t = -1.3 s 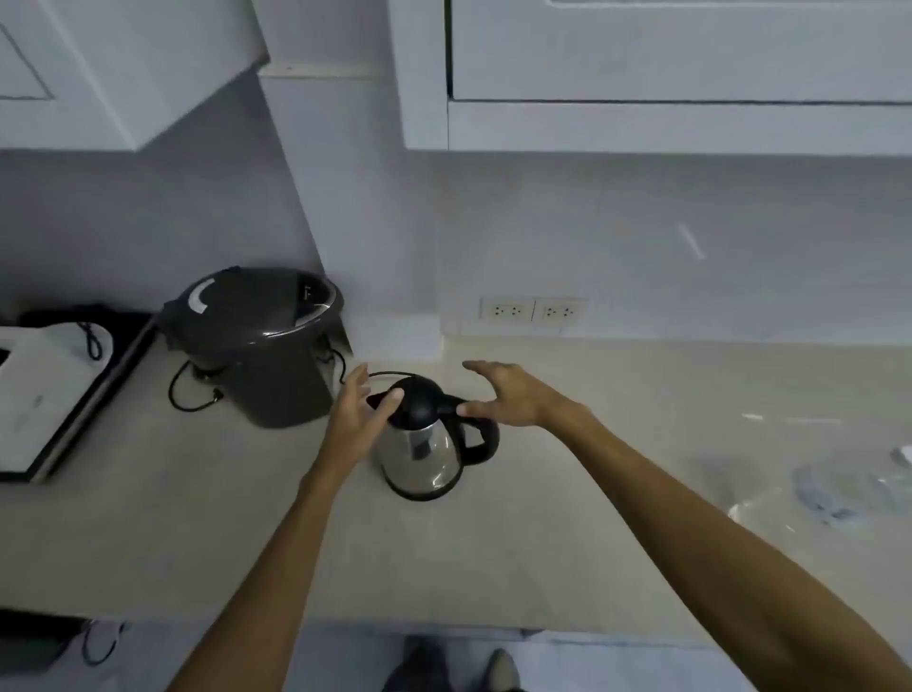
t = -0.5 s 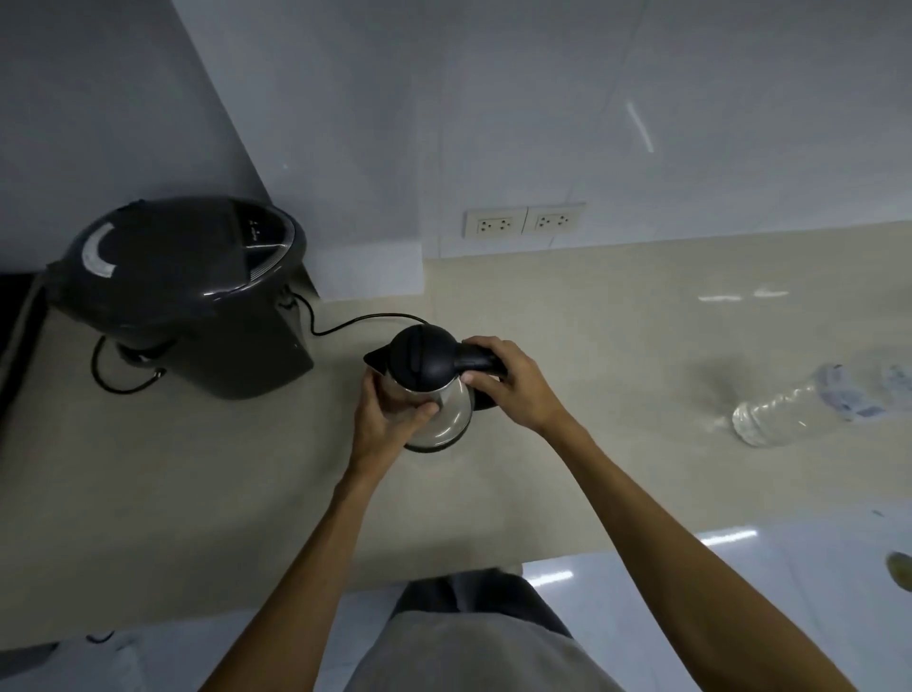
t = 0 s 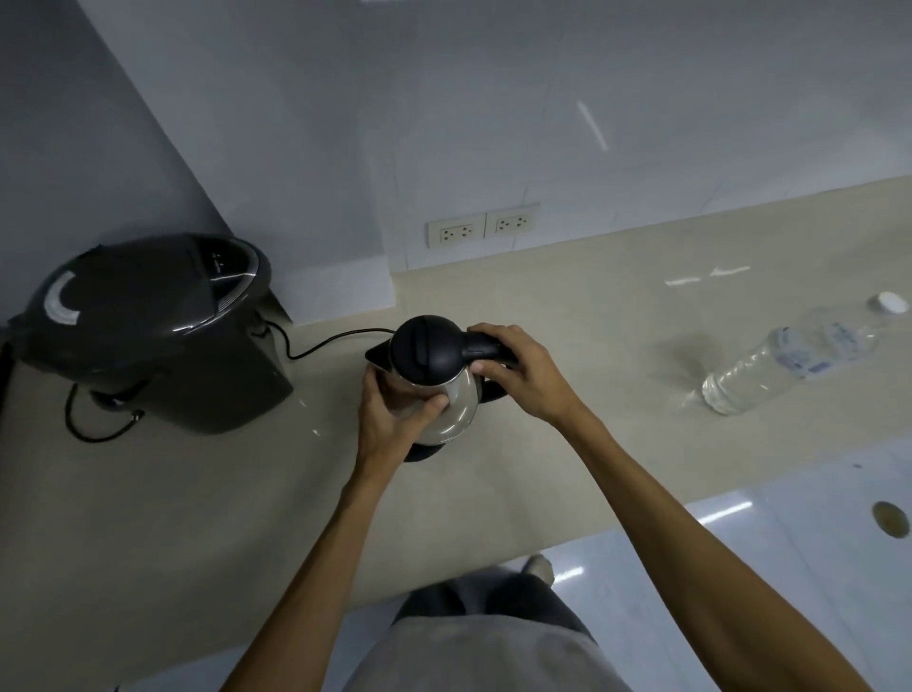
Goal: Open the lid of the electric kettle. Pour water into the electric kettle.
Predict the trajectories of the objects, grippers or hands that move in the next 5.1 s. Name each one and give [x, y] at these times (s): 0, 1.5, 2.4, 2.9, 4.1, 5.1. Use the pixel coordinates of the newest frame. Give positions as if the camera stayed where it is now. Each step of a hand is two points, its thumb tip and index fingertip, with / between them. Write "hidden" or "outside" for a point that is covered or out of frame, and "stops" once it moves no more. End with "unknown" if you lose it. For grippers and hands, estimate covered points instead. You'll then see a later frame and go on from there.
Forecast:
steel electric kettle with black lid and handle: [435, 384] [625, 398] [610, 406] [613, 404] [618, 404] [607, 399]
left hand: [446, 399]/[399, 356] [641, 417]/[578, 382] [596, 385]/[563, 376] [587, 388]/[555, 374] [595, 393]/[566, 373] [776, 446]/[743, 415]
right hand: [475, 365]/[473, 332] [662, 380]/[652, 354] [612, 362]/[614, 340] [632, 345]/[616, 327] [714, 346]/[693, 339] [784, 400]/[813, 393]

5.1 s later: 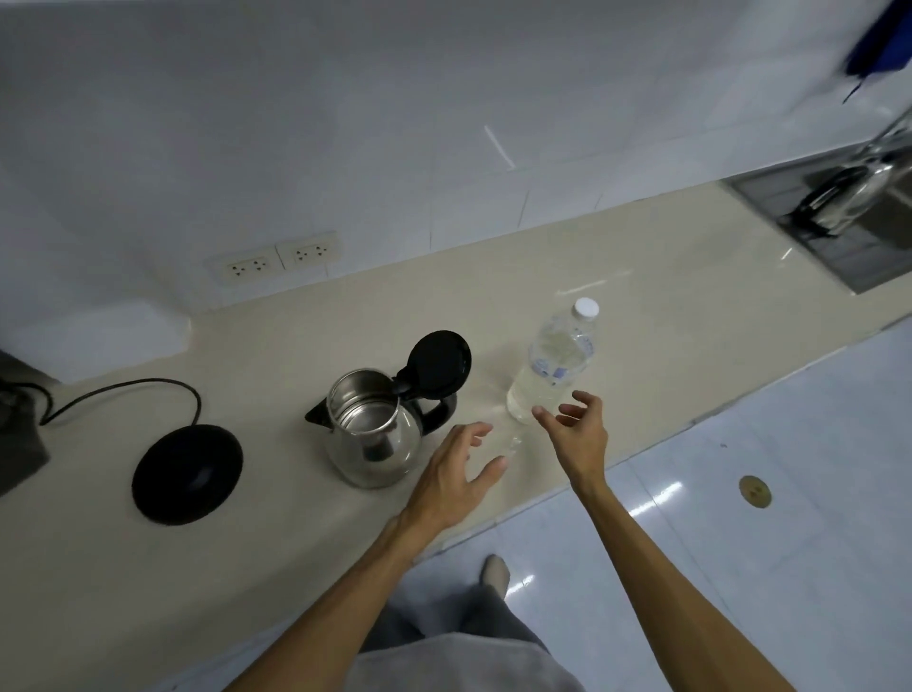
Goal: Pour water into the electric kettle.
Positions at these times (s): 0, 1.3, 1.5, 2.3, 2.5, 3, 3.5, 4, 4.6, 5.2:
clear plastic water bottle with blue label: [553, 365] [551, 361] [546, 365] [549, 368] [546, 369] [547, 369] [557, 361] [523, 414] [438, 494] [464, 521]
white bottle cap: [586, 308] [576, 312] [581, 309] [602, 346] [590, 417] [587, 426] stops
left hand: [502, 460]/[491, 430] [567, 400]/[532, 376] [565, 399]/[531, 366] [565, 404]/[527, 367] [569, 403]/[527, 367] [570, 403]/[527, 365] [562, 412]/[529, 381] [538, 487]/[518, 451] [461, 552]/[455, 495] [475, 557]/[484, 535]
right hand: [534, 409]/[568, 397] [577, 318]/[577, 312] [584, 323]/[562, 288] [603, 357]/[594, 338] [590, 421]/[592, 408] [586, 372]/[590, 358] [544, 372]/[574, 310] [487, 441]/[532, 361] [389, 493]/[421, 410] [400, 501]/[429, 425]

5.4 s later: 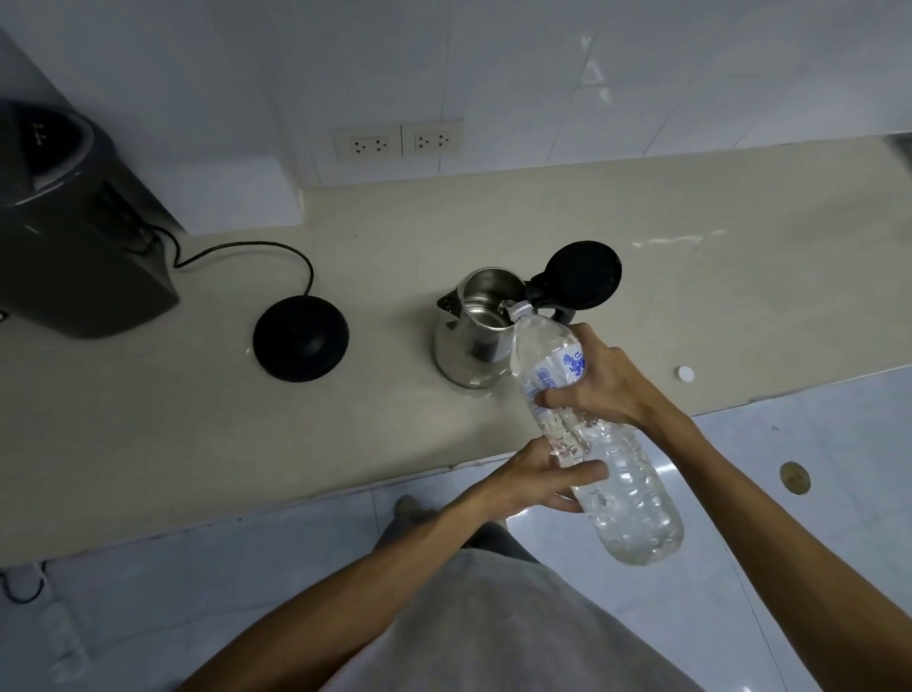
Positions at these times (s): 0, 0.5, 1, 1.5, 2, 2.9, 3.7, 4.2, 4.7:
clear plastic water bottle with blue label: [590, 431] [599, 432] [602, 434] [604, 435] [597, 431] [604, 432] [608, 432] stops
left hand: [604, 462]/[601, 445] [610, 453]/[609, 440] [612, 451]/[612, 441] [610, 448]/[612, 443] [598, 436]/[603, 435] [605, 432]/[613, 435] stops

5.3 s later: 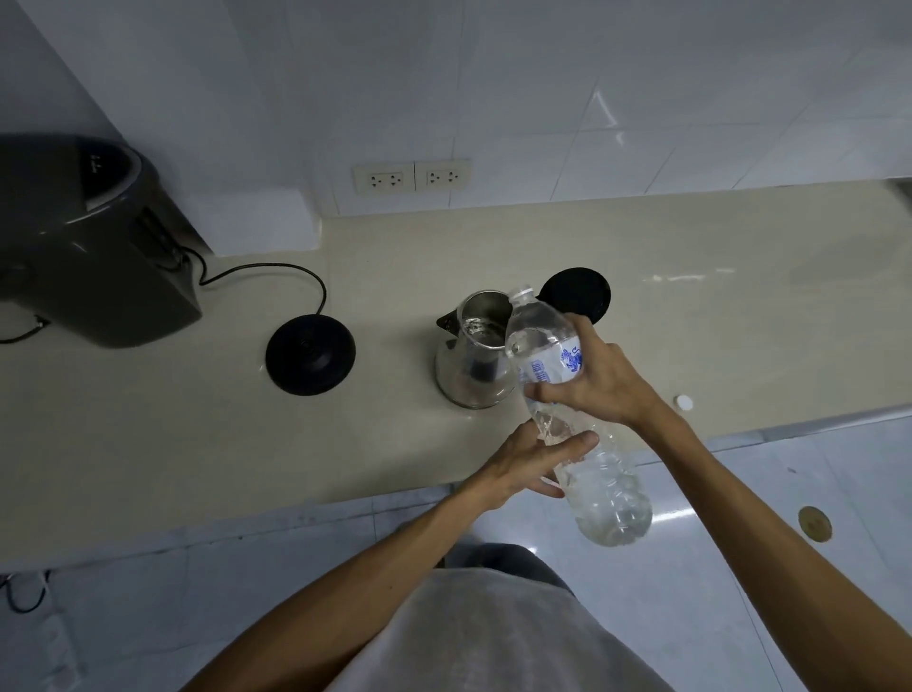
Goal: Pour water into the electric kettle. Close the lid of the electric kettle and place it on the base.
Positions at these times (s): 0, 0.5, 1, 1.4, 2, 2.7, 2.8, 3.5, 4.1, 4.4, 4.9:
clear plastic water bottle with blue label: [573, 418] [669, 386] [699, 346] [686, 350] [686, 349] [687, 349] [687, 348] [709, 347] [700, 348] stops
white bottle cap: [683, 402] [683, 402] [683, 402] [684, 397] [809, 278] [760, 298] [761, 298] hidden hidden [774, 301] [774, 301]
left hand: [593, 430]/[582, 423] [690, 427]/[657, 388] [708, 382]/[669, 341] [699, 385]/[663, 344] [698, 387]/[670, 341] [698, 387]/[663, 342] [698, 387]/[664, 342] [700, 387]/[662, 344] [629, 398]/[597, 367] [537, 407]/[518, 400] [503, 378]/[455, 318]
right hand: [525, 389]/[552, 321] [661, 391]/[689, 309] [704, 386]/[708, 381] [692, 405]/[691, 398] [803, 287]/[799, 271] [769, 307]/[751, 287] [755, 306]/[767, 289] [752, 272]/[791, 306] [699, 257]/[713, 253] [615, 282]/[618, 268] [585, 288]/[590, 259]

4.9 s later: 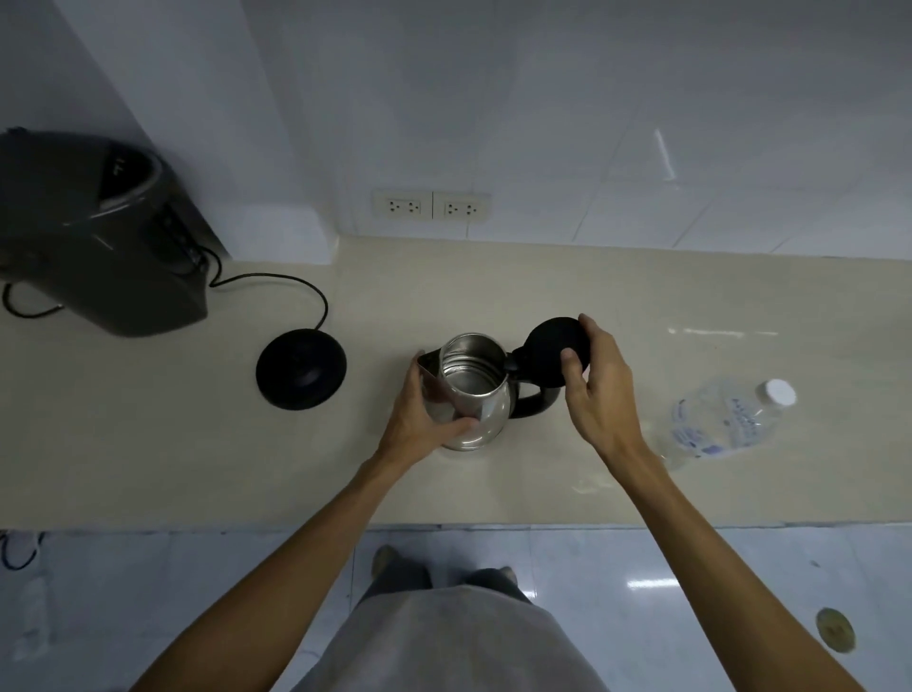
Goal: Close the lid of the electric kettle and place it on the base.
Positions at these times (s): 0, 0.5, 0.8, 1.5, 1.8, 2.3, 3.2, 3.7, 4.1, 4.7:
steel electric kettle with black lid and handle: [472, 395] [460, 398] [459, 397] [464, 398] [463, 397] [468, 393] [431, 362] [302, 316] [266, 327] [268, 339]
left hand: [478, 427]/[440, 356] [476, 423]/[440, 371] [476, 422]/[438, 366] [477, 424]/[437, 366] [476, 424]/[439, 369] [474, 426]/[440, 367] [435, 396]/[402, 345] [298, 342]/[273, 294] [261, 352]/[235, 314] [262, 365]/[236, 325]
right hand: [570, 348]/[583, 317] [441, 385]/[446, 342] [439, 355]/[459, 328] [459, 348]/[484, 326] [446, 349]/[484, 330] [551, 336]/[538, 350] [518, 311]/[491, 332] [373, 255]/[368, 286] [328, 267]/[337, 303] [326, 281]/[335, 309]

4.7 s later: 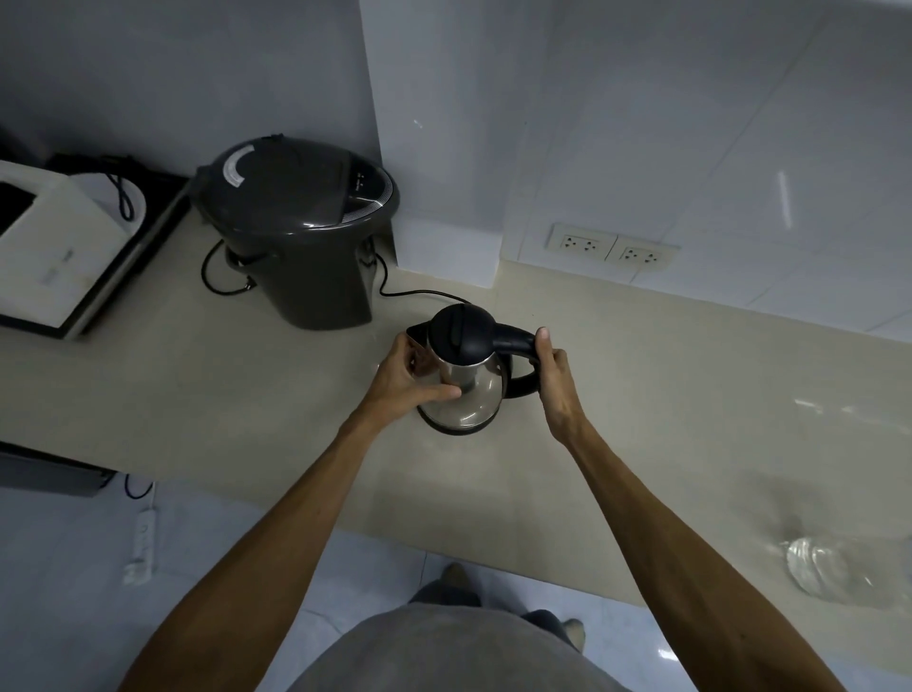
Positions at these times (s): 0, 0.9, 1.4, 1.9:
left hand: [455, 397]/[428, 349] [471, 400]/[438, 350] [467, 401]/[438, 356] [447, 383]/[394, 326]
right hand: [538, 327]/[521, 349] [538, 338]/[532, 347] [533, 334]/[536, 349] [607, 349]/[613, 357]

